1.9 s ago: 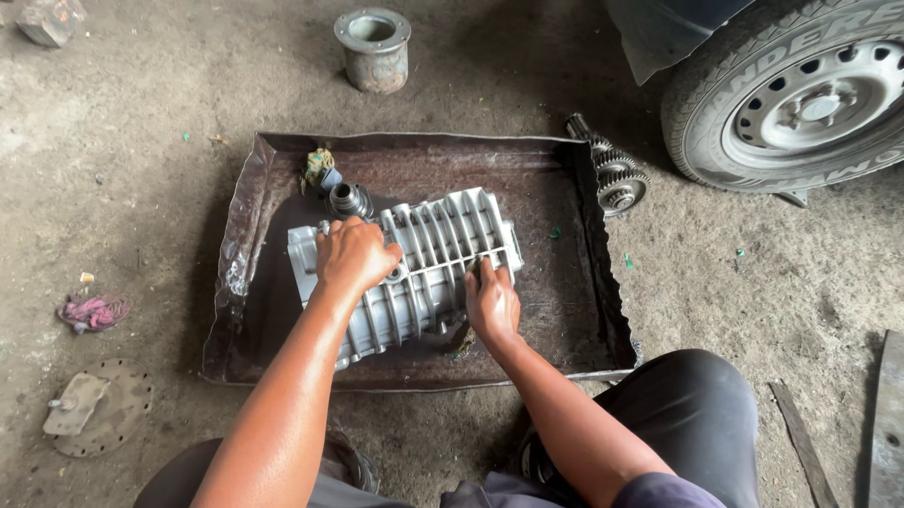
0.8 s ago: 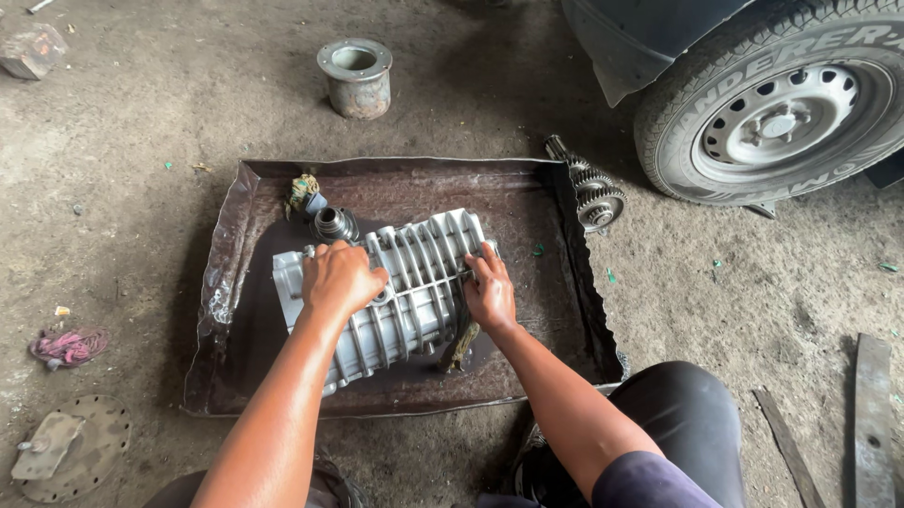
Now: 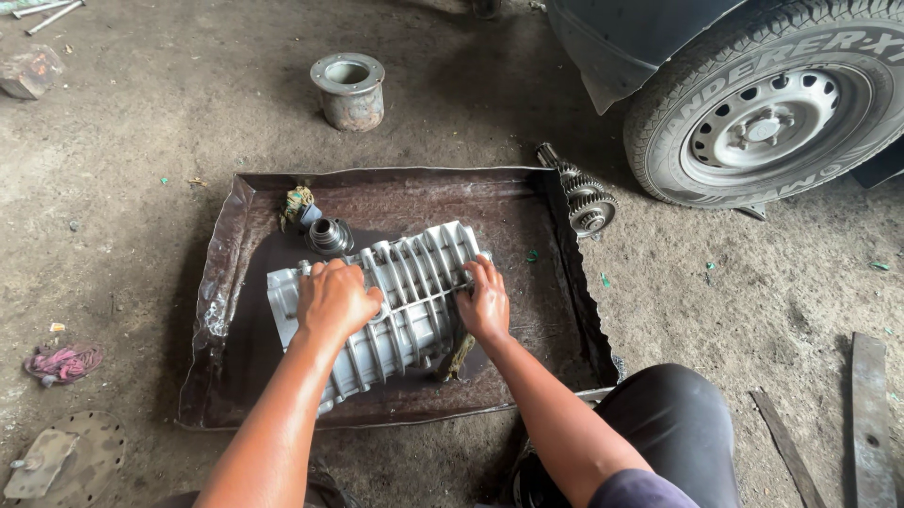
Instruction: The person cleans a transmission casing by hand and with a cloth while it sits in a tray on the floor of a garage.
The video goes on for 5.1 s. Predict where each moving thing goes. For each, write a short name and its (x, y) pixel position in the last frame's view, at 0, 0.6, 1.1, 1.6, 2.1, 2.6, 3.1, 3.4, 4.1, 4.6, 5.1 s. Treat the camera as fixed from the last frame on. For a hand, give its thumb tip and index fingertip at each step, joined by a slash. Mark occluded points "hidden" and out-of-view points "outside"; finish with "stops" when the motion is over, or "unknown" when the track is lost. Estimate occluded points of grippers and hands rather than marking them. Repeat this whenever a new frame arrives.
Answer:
dirty olive-green cloth: (459, 350) (459, 352) (457, 351) (456, 350) (463, 347) (462, 341) (449, 331) (450, 361) (465, 336) (456, 347) (457, 344)
right hand: (465, 297)/(468, 266) (466, 296)/(471, 283) (464, 299)/(470, 284) (463, 298)/(470, 282) (468, 304)/(486, 283) (468, 280)/(474, 280) (452, 332)/(446, 319) (447, 304)/(442, 297) (422, 347)/(445, 303) (434, 385)/(458, 333) (431, 377)/(456, 323)

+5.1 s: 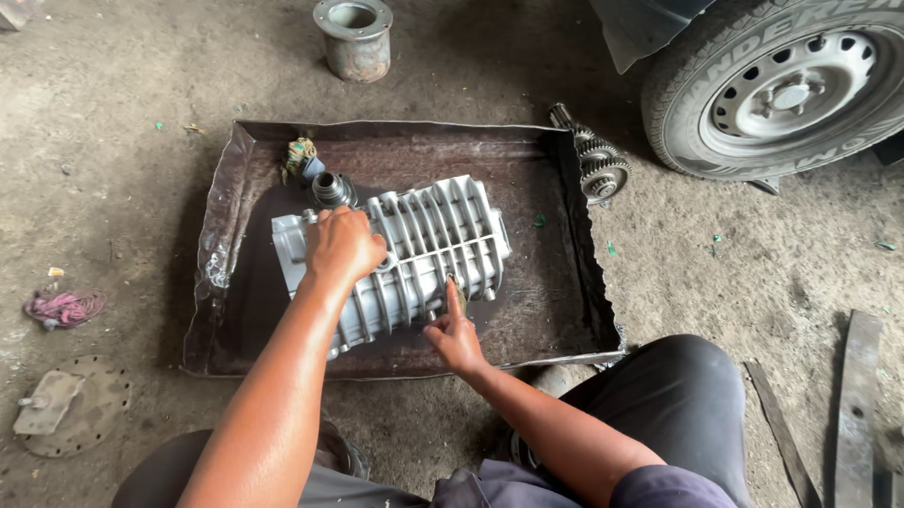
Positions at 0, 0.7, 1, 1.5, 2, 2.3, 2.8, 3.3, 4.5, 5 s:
dirty olive-green cloth: (458, 299) (438, 307) (444, 303) (448, 307) (418, 269) (429, 307) (454, 309) (469, 303) (462, 316) (455, 323)
left hand: (375, 239)/(361, 234) (361, 235)/(365, 236) (353, 235)/(364, 231) (363, 239)/(363, 237) (362, 244)/(363, 238) (362, 242)/(364, 236) (367, 242)/(368, 238) (363, 240)/(367, 235) (360, 234)/(366, 233) (357, 231)/(362, 234)
right hand: (430, 331)/(457, 279) (426, 295)/(444, 264) (440, 308)/(446, 266) (456, 267)/(456, 266) (414, 287)/(411, 281) (424, 303)/(430, 295) (477, 255)/(487, 254) (481, 229)/(482, 233) (468, 293)/(476, 250) (461, 305)/(477, 253)

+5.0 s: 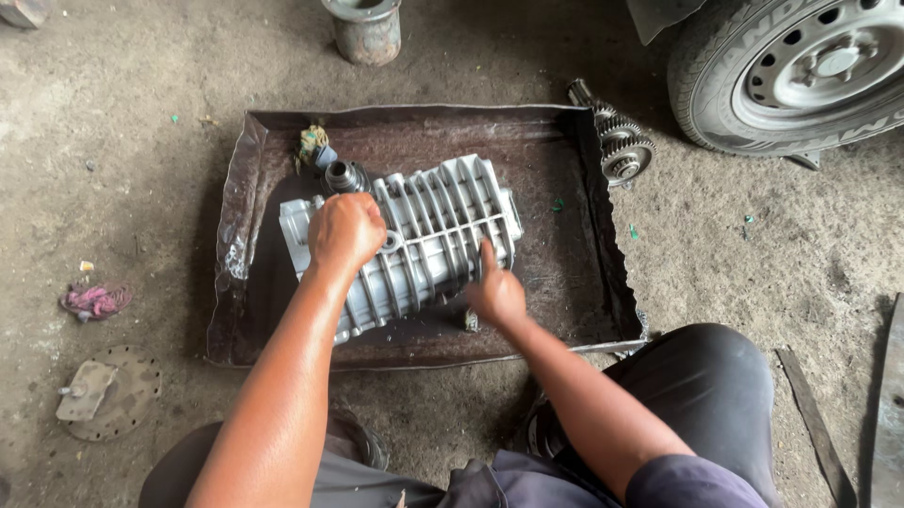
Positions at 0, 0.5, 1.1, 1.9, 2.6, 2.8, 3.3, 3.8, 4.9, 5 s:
dirty olive-green cloth: (472, 310) (477, 309) (472, 306) (472, 304) (466, 318) (470, 314) (464, 309) (482, 295) (473, 305) (468, 305)
right hand: (478, 291)/(494, 238) (478, 286)/(491, 229) (478, 300)/(493, 244) (472, 278)/(490, 232) (475, 284)/(490, 235) (468, 270)/(482, 222) (481, 276)/(486, 240) (477, 231)/(484, 220) (480, 256)/(488, 231) (475, 263)/(486, 232)

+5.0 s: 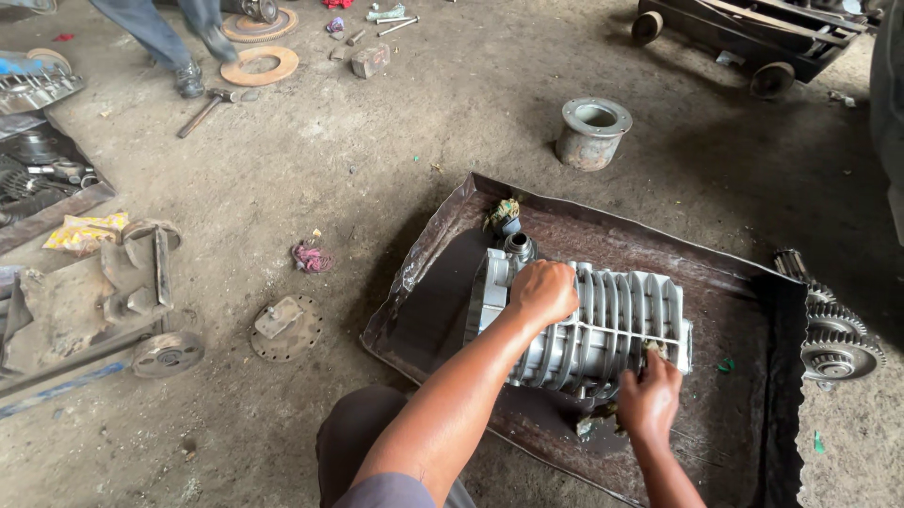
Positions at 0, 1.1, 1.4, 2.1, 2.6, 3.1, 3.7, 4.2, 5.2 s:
dirty olive-green cloth: (605, 412) (605, 412) (589, 413) (591, 414) (597, 408) (632, 409) (635, 405) (621, 400) (642, 422)
right hand: (631, 375)/(654, 352) (629, 391)/(654, 350) (620, 398)/(649, 355) (614, 395)/(651, 351) (621, 395)/(640, 365) (649, 347)/(648, 337) (659, 352)/(672, 350) (638, 360)/(674, 340) (659, 374)/(671, 369)

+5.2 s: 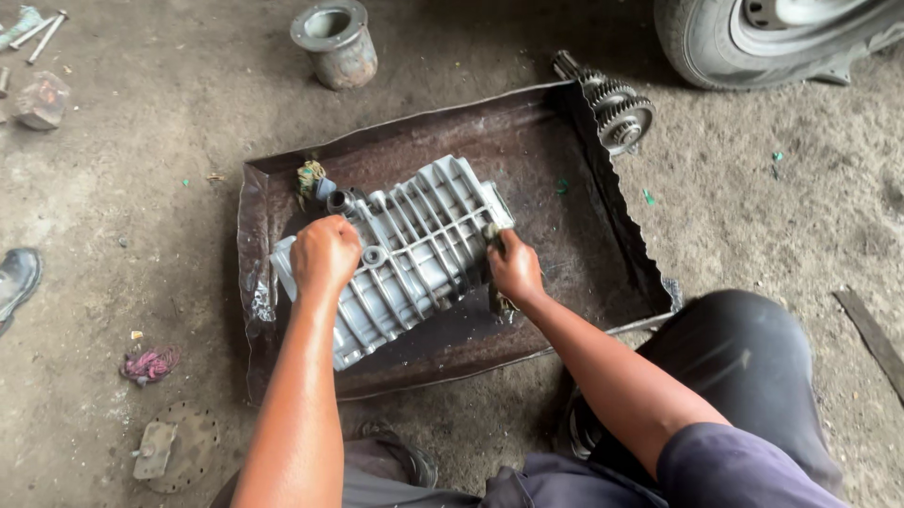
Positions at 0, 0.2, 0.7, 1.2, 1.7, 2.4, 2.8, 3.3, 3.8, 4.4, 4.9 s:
dirty olive-green cloth: (501, 296) (497, 266) (477, 296) (446, 296) (442, 316) (436, 311) (440, 317) (433, 313) (434, 313) (444, 312) (436, 309)
right hand: (491, 249)/(499, 237) (497, 271)/(504, 261) (479, 311)/(484, 303) (456, 318)/(442, 295) (465, 328)/(445, 289) (448, 339)/(444, 286) (470, 333)/(448, 288) (445, 336)/(438, 284) (440, 331)/(440, 284) (473, 315)/(453, 279) (434, 326)/(443, 282)

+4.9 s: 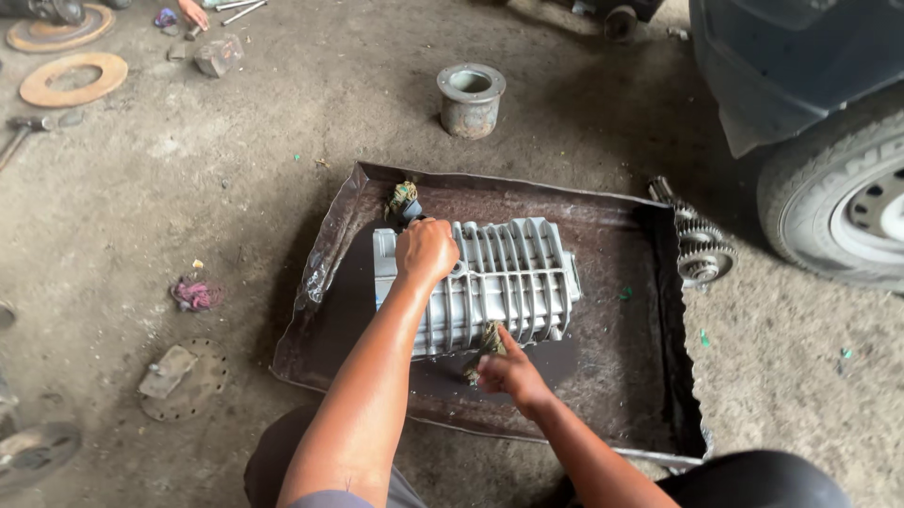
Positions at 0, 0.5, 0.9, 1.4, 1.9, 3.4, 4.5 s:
dirty olive-green cloth: (487, 349) (485, 358) (481, 361) (481, 362) (490, 362) (489, 362) (522, 392)
right hand: (482, 363)/(500, 327) (503, 372)/(500, 331) (506, 369)/(500, 324) (493, 366)/(504, 330) (519, 369)/(507, 332) (495, 384)/(500, 335) (575, 384)/(578, 387)

